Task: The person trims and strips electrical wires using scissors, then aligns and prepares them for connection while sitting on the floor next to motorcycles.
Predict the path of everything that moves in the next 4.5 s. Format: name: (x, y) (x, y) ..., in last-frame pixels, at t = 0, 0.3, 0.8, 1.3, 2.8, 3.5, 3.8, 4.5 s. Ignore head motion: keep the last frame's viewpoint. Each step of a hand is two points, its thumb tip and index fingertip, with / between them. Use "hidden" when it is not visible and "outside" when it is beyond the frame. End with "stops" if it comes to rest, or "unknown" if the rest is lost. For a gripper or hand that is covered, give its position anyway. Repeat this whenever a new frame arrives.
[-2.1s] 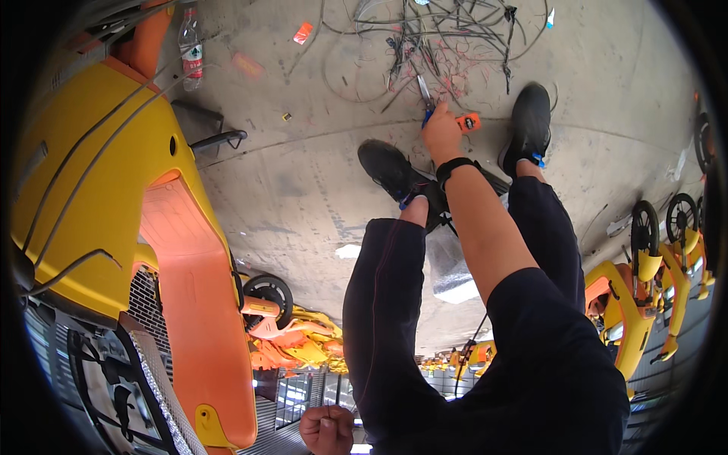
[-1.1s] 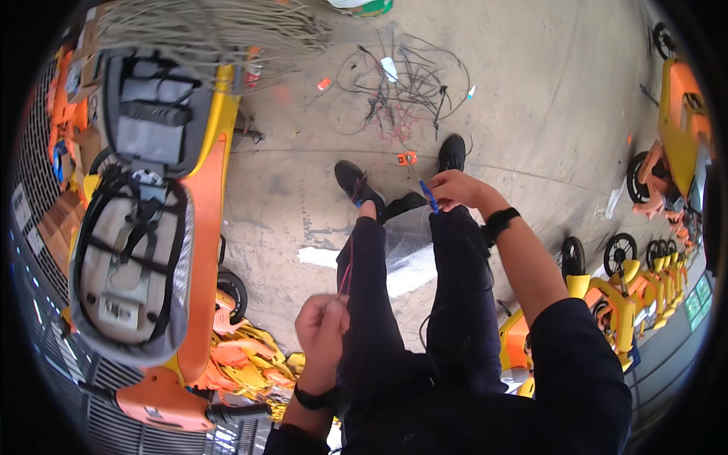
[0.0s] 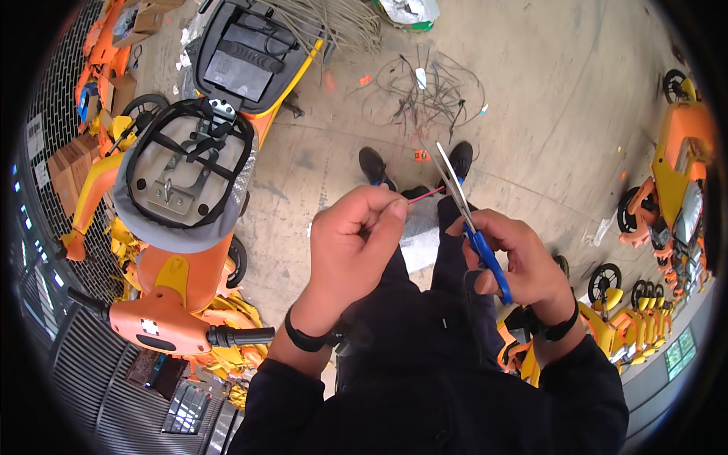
blue-handled scissors: (468, 218) (457, 222) (452, 236) (480, 231) (447, 242) (445, 235) (445, 228) (446, 219)
thin red and black wire pair: (409, 201) (412, 206) (411, 219) (405, 228) (409, 230) (407, 219) (406, 214) (406, 201)
left hand: (400, 208)/(400, 210) (401, 214)/(401, 212) (397, 226)/(398, 222) (391, 236)/(393, 231) (396, 236)/(400, 229) (399, 223)/(399, 214) unknown
right hand: (464, 288)/(460, 236) (455, 294)/(456, 238) (450, 300)/(459, 249) (463, 292)/(476, 245) (445, 299)/(462, 255) (445, 300)/(461, 249) (445, 290)/(462, 240) (445, 279)/(462, 231)

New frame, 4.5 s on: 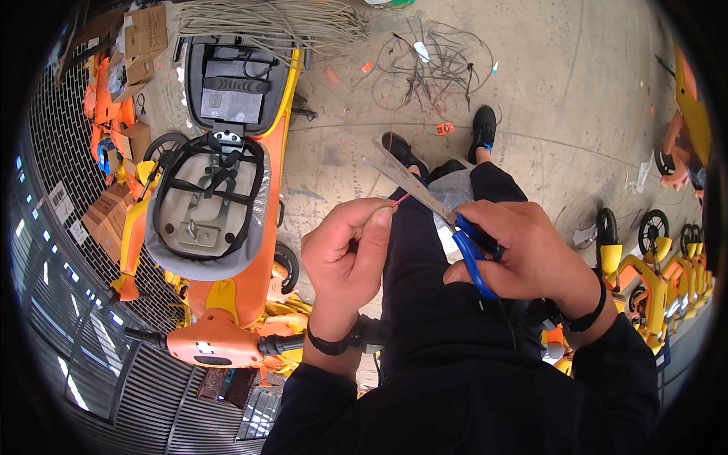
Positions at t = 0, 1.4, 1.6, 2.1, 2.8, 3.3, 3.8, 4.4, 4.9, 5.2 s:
blue-handled scissors: (444, 213) (436, 220) (438, 222) (522, 146) (487, 144) (480, 152) (479, 173) (447, 230) (450, 231) (444, 239)
thin red and black wire pair: (395, 204) (388, 214) (391, 216) (357, 214) (417, 224) (421, 223) (420, 225) (404, 224) (415, 226) (415, 229)
left hand: (384, 211)/(385, 204) (379, 225)/(375, 211) (383, 228)/(380, 214) (354, 225)/(348, 215) (406, 235)/(403, 222) (417, 231)/(422, 228) (410, 231)/(414, 230) (398, 231)/(403, 230) (406, 233)/(412, 231) (406, 234)/(410, 230)
right hand: (452, 275)/(463, 223) (445, 285)/(451, 235) (446, 287)/(455, 237) (517, 203)/(500, 178) (443, 215)/(442, 161) (446, 221)/(439, 169) (447, 235)/(443, 189) (450, 292)/(453, 246) (453, 291)/(458, 247) (453, 296)/(458, 251)

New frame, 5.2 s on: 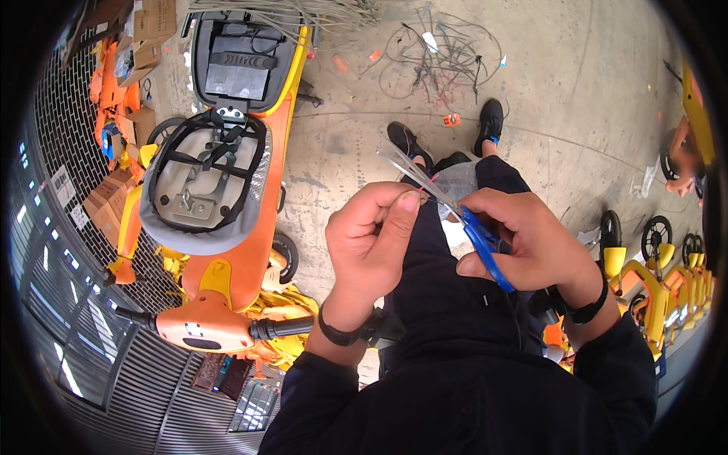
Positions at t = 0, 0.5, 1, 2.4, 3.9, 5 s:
blue-handled scissors: (453, 206) (506, 171) (518, 141) (500, 122) (500, 128) (503, 132)
thin red and black wire pair: (421, 192) (415, 203) (418, 197) (446, 205) (436, 191) (445, 198)
left hand: (411, 198)/(415, 194) (401, 212)/(404, 211) (408, 206)/(411, 200) (440, 212)/(440, 199) (431, 202)/(431, 190) (440, 211)/(440, 193)
right hand: (461, 270)/(467, 222) (513, 201)/(509, 173) (487, 204)/(484, 163) (463, 199)/(457, 145) (467, 200)/(462, 147) (457, 196)/(461, 141)

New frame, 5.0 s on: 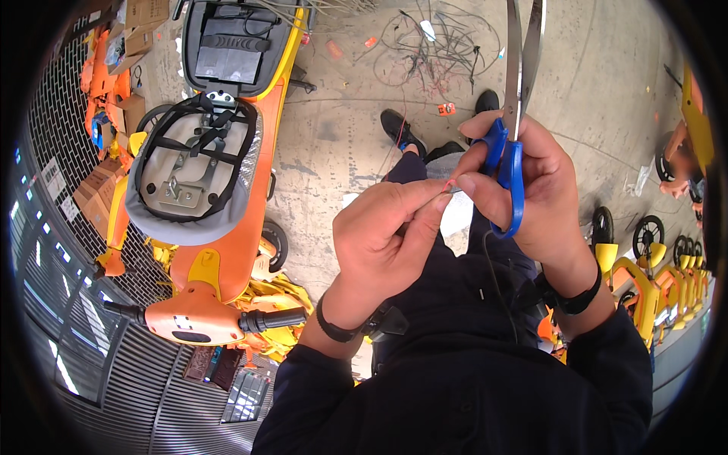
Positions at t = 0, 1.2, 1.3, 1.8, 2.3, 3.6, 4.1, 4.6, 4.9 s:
blue-handled scissors: (512, 121) (494, 133) (493, 132) (506, 117) (505, 149) (445, 189) (448, 179) (596, 81) (509, 93)
thin red and black wire pair: (448, 188) (440, 188) (440, 187) (425, 191) (431, 191) (415, 177) (419, 174) (395, 176) (426, 170)
left hand: (441, 202)/(443, 182) (426, 200)/(432, 178) (426, 199)/(430, 177) (412, 197)/(407, 177) (423, 199)/(418, 179) (411, 187)/(407, 195) (416, 182)/(414, 188) (396, 189)/(394, 189) (421, 183)/(420, 179)
right hand: (462, 186)/(467, 127) (462, 190)/(464, 138) (462, 190)/(463, 139) (462, 190)/(466, 132) (454, 205)/(462, 135) (454, 246)/(468, 194) (456, 225)/(468, 177) (562, 110)/(569, 90) (475, 158)/(477, 110)

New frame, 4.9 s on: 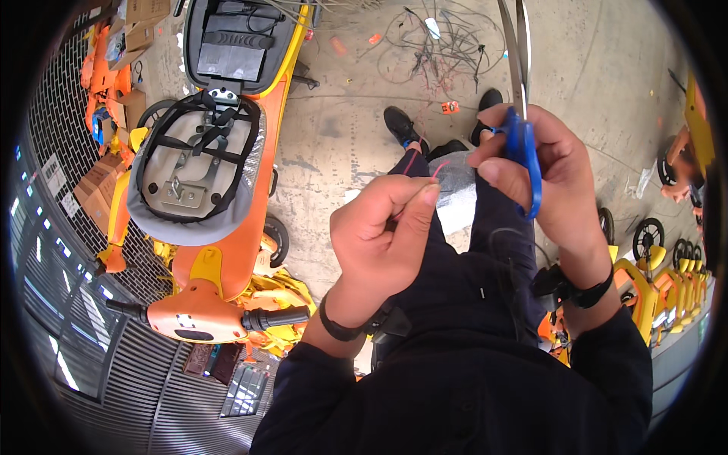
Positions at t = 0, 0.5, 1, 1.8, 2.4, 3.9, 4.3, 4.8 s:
blue-handled scissors: (520, 102) (513, 105) (525, 117) (505, 150) (512, 151) (479, 202) (476, 201) (483, 194)
thin red and black wire pair: (435, 177) (452, 181) (442, 180) (446, 188) (444, 202) stops
left hand: (429, 190)/(429, 186) (442, 194)/(445, 177) (437, 189)/(438, 173) (436, 202)/(439, 185) (438, 208)/(439, 194) (441, 206)/(445, 201) stops
right hand: (484, 166)/(487, 118) (473, 175)/(471, 122) (469, 175)/(480, 118) (469, 192)/(475, 143) (465, 205)/(475, 144) (484, 258)/(491, 212) (480, 252)/(491, 210) (492, 232)/(501, 185)

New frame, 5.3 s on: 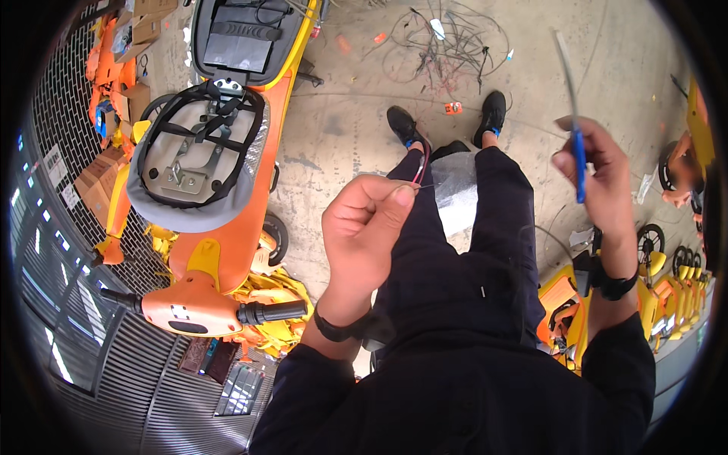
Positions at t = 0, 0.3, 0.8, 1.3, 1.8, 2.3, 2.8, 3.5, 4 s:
blue-handled scissors: (574, 123) (522, 139) (547, 124) (554, 117) (505, 190) (484, 181) (485, 186) (547, 132) (505, 101)
thin red and black wire pair: (416, 182) (444, 185) (456, 187) (438, 176) (416, 165) (439, 161) (437, 169) (416, 163) (442, 175)
left hand: (405, 193)/(409, 193) (435, 194)/(434, 188) (451, 195)/(449, 186) (431, 180)/(431, 171) (401, 164)/(398, 156) (426, 170)/(428, 158) (442, 183)/(441, 178) (401, 169)/(409, 171) (449, 185)/(452, 184)
right hand: (555, 159)/(561, 127) (504, 190)/(511, 141) (499, 189)/(507, 136) (497, 172)/(512, 122) (496, 251)/(496, 203) (471, 234)/(486, 192) (488, 226)/(502, 185) (524, 182)/(525, 146) (481, 169)/(476, 123)

